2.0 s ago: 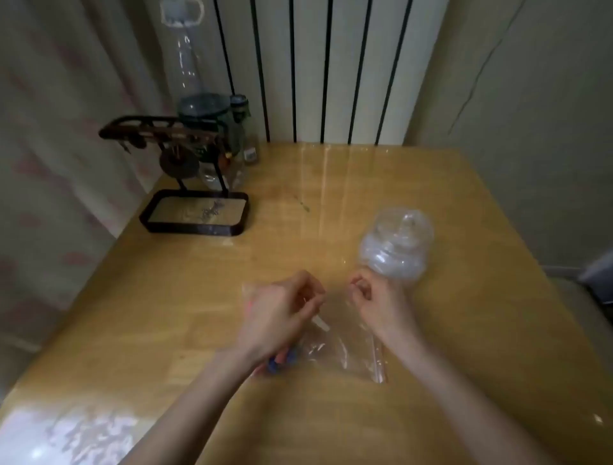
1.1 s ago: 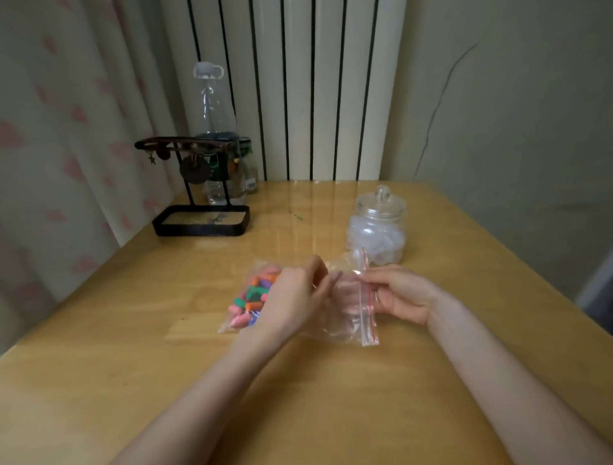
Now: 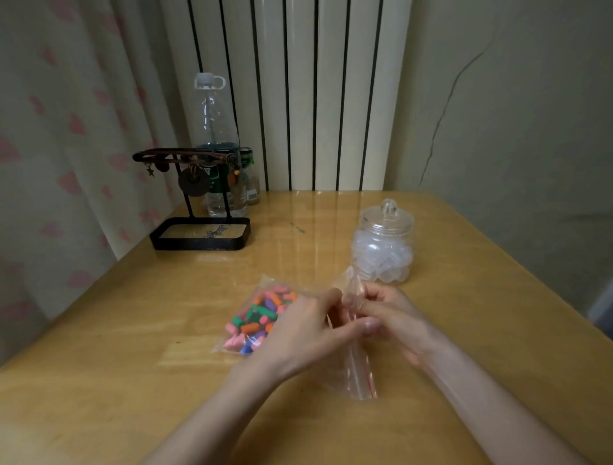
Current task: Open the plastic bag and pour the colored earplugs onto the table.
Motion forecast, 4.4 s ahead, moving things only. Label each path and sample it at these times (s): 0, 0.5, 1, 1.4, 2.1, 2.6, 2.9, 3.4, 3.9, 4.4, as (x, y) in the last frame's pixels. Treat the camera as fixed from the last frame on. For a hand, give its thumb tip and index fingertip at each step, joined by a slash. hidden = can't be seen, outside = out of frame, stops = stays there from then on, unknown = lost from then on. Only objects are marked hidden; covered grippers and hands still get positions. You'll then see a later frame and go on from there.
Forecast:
clear zip plastic bag: (297, 331) (311, 312) (314, 322) (317, 303) (302, 272) (304, 285) (303, 291) (299, 273) (299, 272) (311, 280)
bunch of colored earplugs: (259, 319) (287, 332) (299, 339) (296, 307) (282, 285) (289, 300) (290, 305) (286, 289) (288, 289) (303, 295)
left hand: (371, 320)/(346, 321) (304, 278)/(296, 297) (332, 277)/(314, 291) (265, 279)/(258, 294) (258, 249)/(247, 242) (252, 249)/(256, 246) (249, 271)/(243, 269) (246, 254)/(247, 253) (252, 240)/(265, 230) (308, 263)/(263, 223)
right hand: (341, 300)/(349, 310) (362, 302)/(383, 304) (337, 304)/(324, 289) (349, 307)/(338, 263) (361, 285)/(352, 262) (373, 284)/(362, 266) (369, 289)/(362, 277) (376, 288)/(372, 277) (340, 286)/(352, 251) (310, 244)/(309, 244)

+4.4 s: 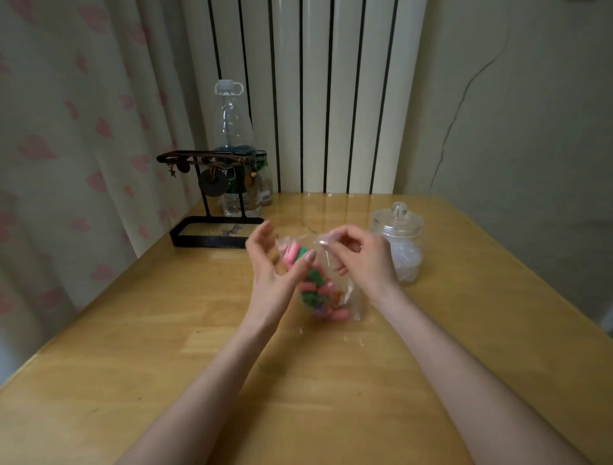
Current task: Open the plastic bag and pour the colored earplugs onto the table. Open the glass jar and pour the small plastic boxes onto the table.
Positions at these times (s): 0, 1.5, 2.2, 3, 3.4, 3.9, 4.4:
clear zip plastic bag: (324, 276) (319, 230) (328, 215) (297, 205) (243, 187) (197, 254) (206, 258)
bunch of colored earplugs: (316, 290) (325, 280) (328, 285) stops
purple foam earplug: hidden hidden (371, 312) (371, 312) (370, 302) (369, 290) (371, 291)
left hand: (322, 260)/(279, 222) (341, 302)/(299, 260) (336, 296)/(300, 260) (301, 254)/(280, 237) (225, 247)/(238, 243) (215, 269)/(214, 276) (261, 265)/(247, 313)
right hand: (323, 243)/(322, 242) (330, 169)/(328, 176) (346, 146)/(343, 153) (353, 192)/(343, 197) (429, 318)/(443, 308) (369, 295)/(366, 287) (366, 234)/(399, 205)

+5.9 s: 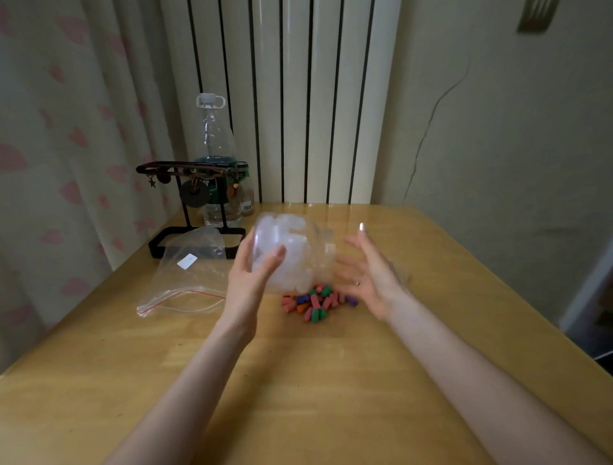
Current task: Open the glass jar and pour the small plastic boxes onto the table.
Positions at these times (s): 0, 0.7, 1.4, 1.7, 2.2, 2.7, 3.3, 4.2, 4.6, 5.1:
clear glass jar: (292, 253) (382, 281) (407, 270) (432, 251) (456, 246) (459, 250) (455, 250) (441, 222) (299, 213) (308, 201)
bunch of small plastic boxes: (285, 251) (388, 293) (406, 291) (412, 297) (430, 294) (425, 301) (424, 308) (417, 301) stops
left hand: (290, 249)/(266, 225) (398, 297)/(372, 241) (422, 339)/(362, 256) (427, 351)/(373, 273) (443, 339)/(394, 272) (437, 327)/(386, 271) (408, 284)/(373, 267) (409, 233)/(396, 225) (272, 214)/(278, 232) (294, 225)/(294, 230)
right hand: (356, 231)/(341, 239) (414, 275)/(399, 283) (394, 286)/(427, 251) (424, 259)/(431, 252) (451, 251)/(447, 246) (463, 252)/(457, 249) (459, 253)/(457, 251) (453, 245)/(439, 234) (403, 269)/(391, 268) (360, 227)/(354, 233)

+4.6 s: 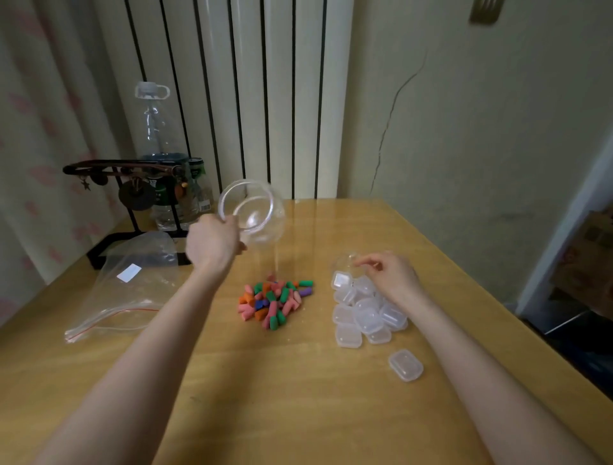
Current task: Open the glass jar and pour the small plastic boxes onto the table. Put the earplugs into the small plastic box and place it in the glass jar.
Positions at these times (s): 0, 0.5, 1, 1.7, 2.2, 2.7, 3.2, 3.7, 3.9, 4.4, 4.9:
bunch of colored earplugs: (271, 301) (271, 301) (271, 301) (271, 301) (271, 308) (271, 312) (244, 327) (243, 327) (242, 332) (235, 334) (235, 334)
clear glass jar: (253, 213) (261, 199) (346, 227) (226, 240) (221, 247) stops
small clear plastic box: (406, 365) (406, 365) (406, 365) (406, 365) (406, 365) (406, 365) (406, 365) (406, 365) (406, 365) (406, 365) (356, 314)
left hand: (223, 214)/(231, 234) (246, 226)/(247, 231) (316, 252)/(307, 255) (200, 229)/(213, 248) (312, 290)/(307, 269) (301, 307)/(298, 284) (278, 319)/(272, 286) (282, 313)/(263, 288) (274, 303)/(256, 287) (218, 292)/(207, 296) (228, 288)/(233, 283)
right hand: (364, 265)/(353, 264) (317, 225)/(313, 231) (343, 253)/(319, 240) (328, 273)/(319, 265) (311, 305)/(308, 293) (301, 301)/(291, 285) (274, 315)/(261, 297) (273, 286)/(255, 293) (272, 291)/(251, 292) (367, 315)/(364, 302) (349, 326)/(343, 311)

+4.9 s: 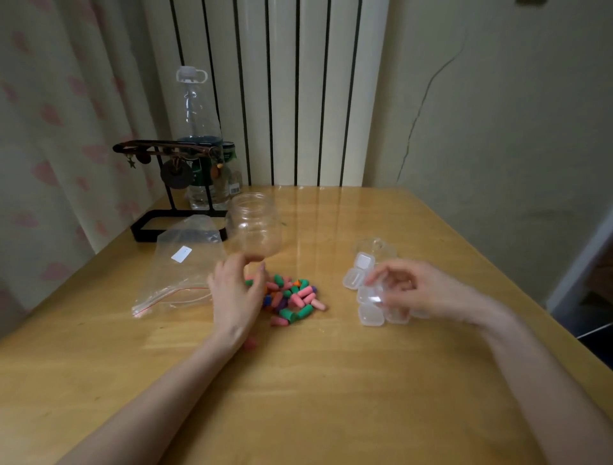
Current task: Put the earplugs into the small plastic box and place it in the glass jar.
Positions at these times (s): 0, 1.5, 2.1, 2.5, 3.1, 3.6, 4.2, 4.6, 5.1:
small clear plastic box: (381, 292) (331, 314) (303, 301) (230, 270) (248, 269) (267, 270) (275, 275) (267, 275) (275, 275)
pink foam earplug: (308, 298) hidden hidden (305, 293) (312, 299) (274, 275) (274, 279) (267, 277) (275, 277)
left hand: (260, 262)/(264, 259) (337, 322)/(330, 307) (319, 304)/(333, 296) (228, 253)/(252, 260) (240, 246)/(274, 258) (248, 242)/(283, 245) (278, 261)/(292, 252) (275, 258)/(286, 252) (285, 267)/(294, 260)
right hand: (374, 303)/(368, 289) (336, 338)/(344, 315) (318, 272)/(304, 274) (307, 295)/(297, 291) (320, 315)/(309, 303) (268, 276)/(276, 282) (281, 267)/(293, 273) (289, 260)/(283, 246) (281, 285)/(258, 250)

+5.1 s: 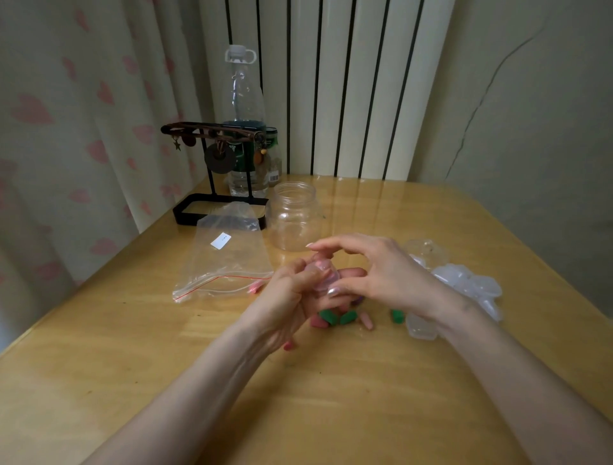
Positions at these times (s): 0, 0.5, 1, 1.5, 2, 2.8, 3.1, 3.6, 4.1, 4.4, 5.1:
clear glass jar: (294, 217) (294, 217) (294, 217) (294, 217) (294, 217) (294, 217) (294, 217) (294, 217) (294, 219) (335, 220) (367, 235)
small clear plastic box: (325, 276) (257, 308) (251, 312) (251, 312) (251, 312) (251, 312) (251, 312) (253, 313) (295, 206) (333, 210) (360, 244)
small clear plastic box: (421, 326) (421, 323) (369, 273) (348, 277) (359, 291) (353, 290) (351, 279) (231, 239) (233, 240) (265, 247) (356, 290)
pink foam earplug: (324, 278) (257, 310) (255, 311) (252, 312) (252, 312) (252, 312) (252, 312) (253, 313) (308, 244) (333, 212) (360, 243)
left hand: (333, 266)/(340, 259) (265, 303)/(253, 296) (353, 273)/(356, 252) (346, 276)/(358, 254) (356, 283)/(375, 264) (360, 297)/(364, 274) (353, 285)/(364, 258) (224, 211)/(246, 231) (234, 219)/(246, 228) (267, 225)/(284, 234) (350, 280)/(373, 272)
right hand: (327, 286)/(305, 246) (421, 342)/(398, 308) (356, 287)/(352, 262) (345, 299)/(339, 266) (358, 297)/(352, 284) (348, 313)/(342, 283) (343, 294)/(339, 272) (248, 321)/(241, 307) (282, 210)/(292, 198) (323, 215)/(336, 206) (342, 303)/(334, 270)

